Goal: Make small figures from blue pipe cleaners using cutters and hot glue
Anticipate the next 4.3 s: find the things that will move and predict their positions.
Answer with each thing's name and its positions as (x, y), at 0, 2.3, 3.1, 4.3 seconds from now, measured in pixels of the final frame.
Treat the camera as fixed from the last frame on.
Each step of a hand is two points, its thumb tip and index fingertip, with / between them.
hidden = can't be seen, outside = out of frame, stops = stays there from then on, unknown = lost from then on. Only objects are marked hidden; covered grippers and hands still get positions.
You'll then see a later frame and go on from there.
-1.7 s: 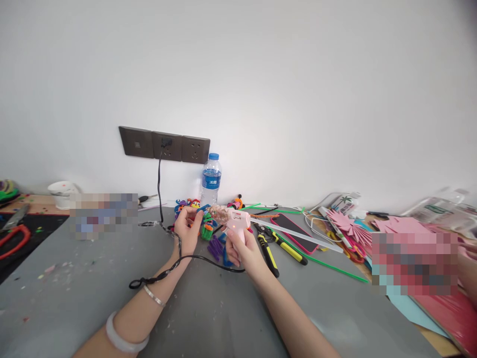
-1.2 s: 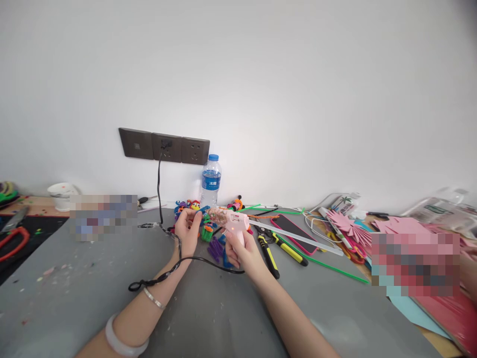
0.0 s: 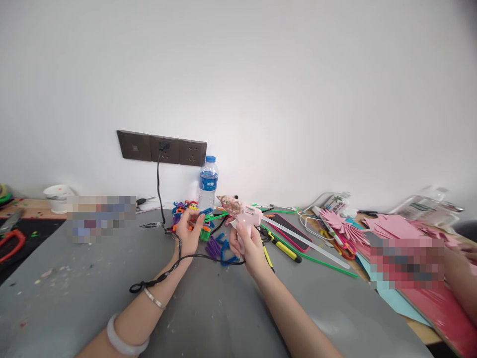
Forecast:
pink hot glue gun: (245, 215) (78, 286) stops
short blue pipe cleaner piece: (206, 212) (211, 215) (213, 217) (218, 224)
left hand: (205, 214)/(200, 218) (210, 218)/(206, 219) (213, 220)/(208, 221) (217, 227)/(216, 227)
right hand: (238, 222)/(230, 223) (215, 232)/(213, 243) (228, 242)/(222, 242) (229, 223)/(223, 224)

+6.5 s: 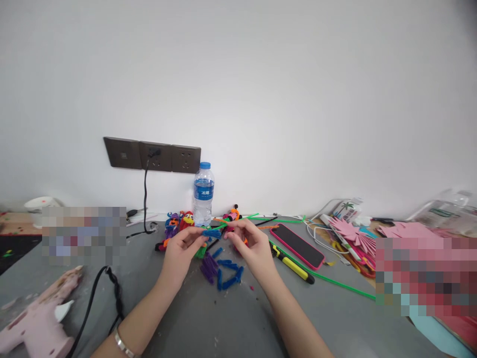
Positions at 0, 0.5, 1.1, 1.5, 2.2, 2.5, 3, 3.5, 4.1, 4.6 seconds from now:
short blue pipe cleaner piece: (209, 233) (212, 234) (214, 236) (214, 237) (213, 235) (214, 237) (214, 238) (215, 241) stops
short blue pipe cleaner piece: (215, 235) (217, 236) (217, 237) (218, 238) (216, 238) (216, 241) (217, 241) (217, 245) stops
left hand: (208, 236)/(206, 233) (208, 238)/(208, 235) (210, 241)/(211, 239) (208, 243)/(211, 240) (208, 235)/(206, 237) (211, 237)/(209, 240) (211, 239)/(208, 241) (211, 241)/(210, 243) (212, 242)/(211, 247) (213, 244)/(211, 247)
right hand: (229, 232)/(226, 227) (225, 237)/(225, 239) (226, 233)/(227, 238) (226, 234)/(228, 239) (225, 234)/(228, 235) (221, 239)/(223, 243) (221, 240)/(222, 244) (221, 244)/(223, 246) stops

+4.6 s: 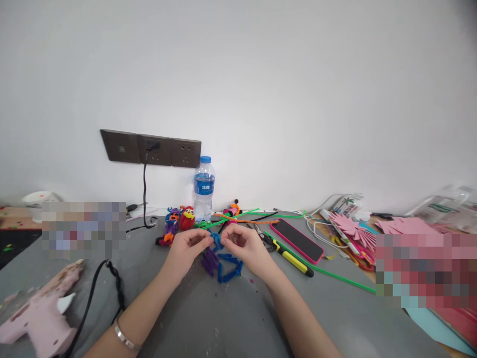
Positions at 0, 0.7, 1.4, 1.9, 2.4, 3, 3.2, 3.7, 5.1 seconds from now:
left hand: (213, 238)/(212, 241) (214, 238)/(212, 240) (213, 239)/(211, 239) (215, 238)/(210, 240) (214, 237)/(209, 239) (210, 231)/(205, 232) stops
right hand: (220, 239)/(223, 243) (220, 239)/(223, 245) (221, 240)/(223, 244) (221, 242)/(222, 244) (221, 242)/(223, 244) (229, 226)/(234, 231) (223, 232)/(227, 233) (221, 233)/(225, 235) (221, 235)/(222, 237)

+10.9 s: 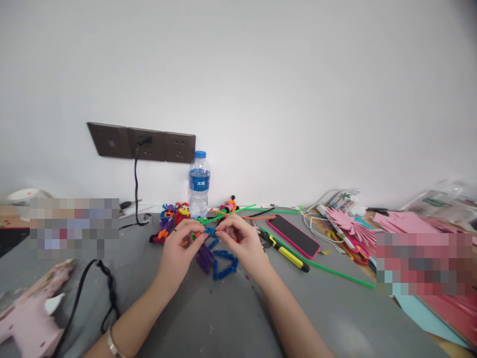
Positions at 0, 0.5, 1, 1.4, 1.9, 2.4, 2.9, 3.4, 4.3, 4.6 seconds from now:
left hand: (206, 234)/(206, 236) (205, 234)/(206, 236) (205, 236)/(207, 238) (204, 234)/(206, 236) (202, 230)/(200, 230) (206, 230)/(203, 233) (206, 232)/(203, 234) (206, 231)/(203, 233) (206, 230)/(203, 226) (204, 232)/(202, 227)

